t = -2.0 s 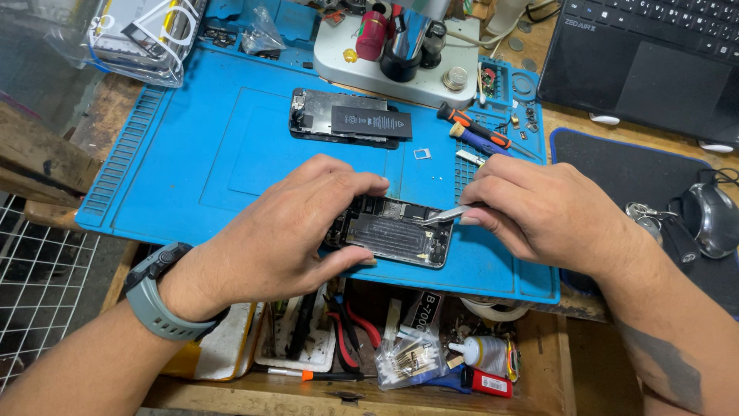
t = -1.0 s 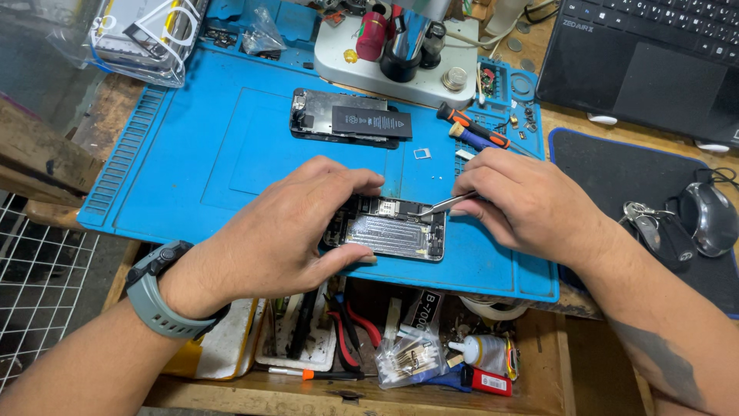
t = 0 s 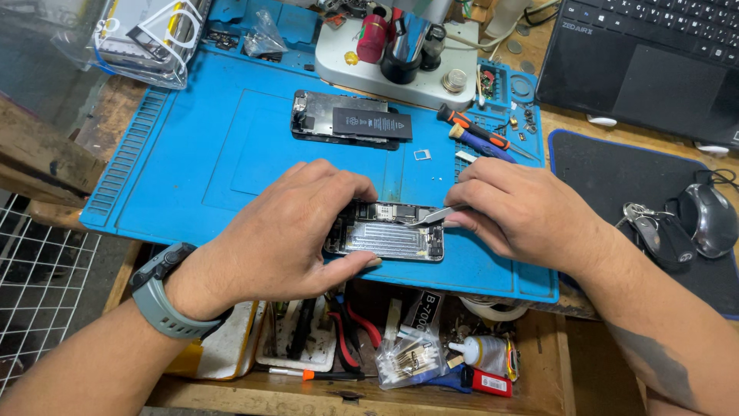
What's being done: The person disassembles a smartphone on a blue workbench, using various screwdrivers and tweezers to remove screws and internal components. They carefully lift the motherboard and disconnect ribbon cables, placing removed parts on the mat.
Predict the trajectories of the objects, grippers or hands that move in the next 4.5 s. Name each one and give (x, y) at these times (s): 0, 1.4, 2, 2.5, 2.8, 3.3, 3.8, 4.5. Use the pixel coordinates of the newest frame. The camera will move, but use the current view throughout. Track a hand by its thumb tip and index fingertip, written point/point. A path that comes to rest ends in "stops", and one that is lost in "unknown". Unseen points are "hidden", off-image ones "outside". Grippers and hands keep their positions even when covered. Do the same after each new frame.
opened smartphone chassis: (385, 231) (386, 235) (383, 235) (379, 220) stops
curved metal tweezers: (443, 213) (454, 225) (464, 197) (453, 193) (442, 198) (437, 197) (431, 196) (426, 197)
left hand: (372, 265)/(369, 201) (371, 264)/(402, 208) (368, 268)/(361, 200) (375, 257)/(351, 193) (376, 258)/(354, 188) (377, 257)/(354, 190) stops
right hand: (448, 225)/(455, 204) (443, 264)/(419, 203) (465, 213)/(457, 189) (469, 206)/(451, 186) (456, 210)/(442, 187) (447, 208)/(440, 188) (443, 211)/(433, 188) (452, 211)/(429, 187)

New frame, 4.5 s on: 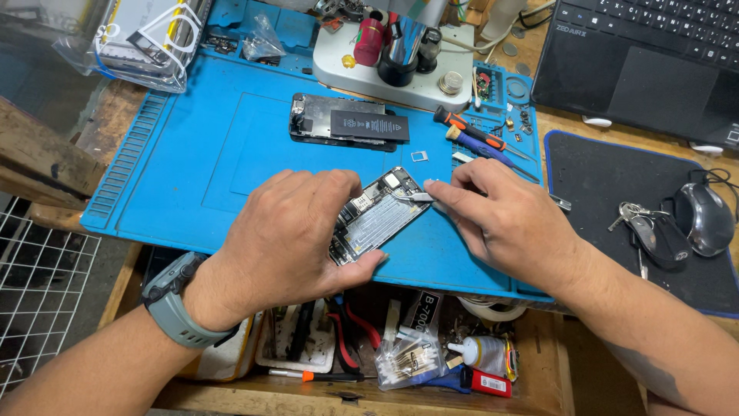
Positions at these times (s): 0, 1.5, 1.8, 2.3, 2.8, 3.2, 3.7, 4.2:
right hand: (452, 211)/(429, 187) (449, 210)/(432, 186) (444, 210)/(434, 187) (442, 210)/(434, 188) (443, 208)/(437, 187) (442, 206)/(436, 186) stops

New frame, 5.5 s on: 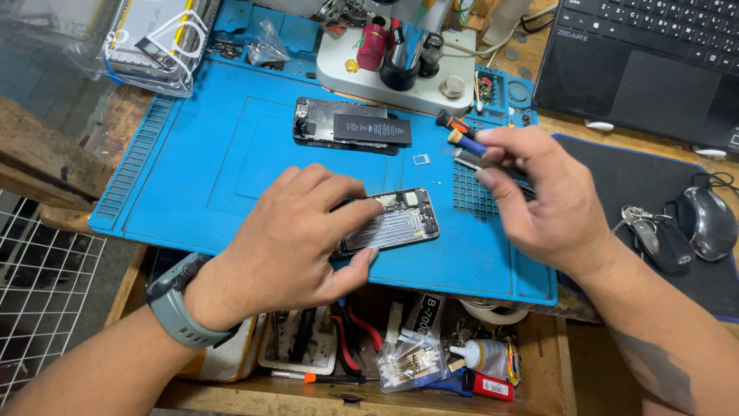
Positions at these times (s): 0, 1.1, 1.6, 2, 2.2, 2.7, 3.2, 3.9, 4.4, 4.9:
opened smartphone chassis: (383, 222) (376, 228) (373, 227) (372, 227) (372, 227) (372, 225) (379, 224) (398, 235) (399, 235) (405, 237)
curved metal tweezers: (491, 169) (486, 247) (478, 241) (477, 240) (477, 237) (455, 272) (524, 199) (507, 136) (460, 180) (459, 183)
left hand: (369, 254)/(372, 206) (366, 260)/(385, 199) (362, 258)/(391, 196) (361, 258)/(393, 195) (358, 257)/(394, 193) (358, 258)/(391, 192) (366, 262)/(372, 163) (377, 270)/(374, 159) (359, 275)/(353, 204) (362, 275)/(361, 204)
right hand: (486, 174)/(483, 149) (445, 247)/(434, 238) (433, 248)/(426, 232) (432, 248)/(427, 230) (430, 248)/(425, 228) (418, 271)/(413, 246) (483, 214)/(480, 179) (507, 161)/(517, 128) (472, 185)/(464, 169) (466, 191)/(460, 175)

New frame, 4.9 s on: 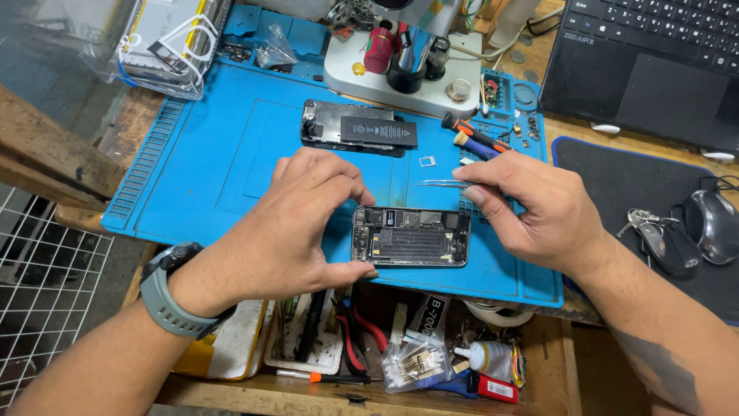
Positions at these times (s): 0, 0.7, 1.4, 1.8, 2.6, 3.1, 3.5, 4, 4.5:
opened smartphone chassis: (410, 237) (408, 226) (392, 206) (357, 223) (387, 237) (387, 237) (387, 237) (386, 212) (380, 211)
curved metal tweezers: (464, 184) (473, 219) (474, 227) (510, 165) (510, 228) stops
blue screwdriver with cream cap: (483, 150) (483, 150) (483, 150) (483, 150) (507, 152) (498, 154) (522, 129) (577, 173) (498, 220)
left hand: (367, 275)/(367, 204) (368, 255)/(372, 185) (356, 184)/(346, 154) (368, 179)/(372, 167) outside/(442, 394) outside (377, 271)/(369, 217) (365, 244)/(370, 173) (363, 244)/(370, 173)
right hand: (470, 192)/(465, 176) (453, 234)/(444, 196) (450, 238)/(435, 190) (509, 179)/(507, 159) (510, 168)/(516, 152) (499, 169)/(503, 149) (515, 146)/(513, 123) (538, 190)/(621, 134) (477, 235)/(508, 199)

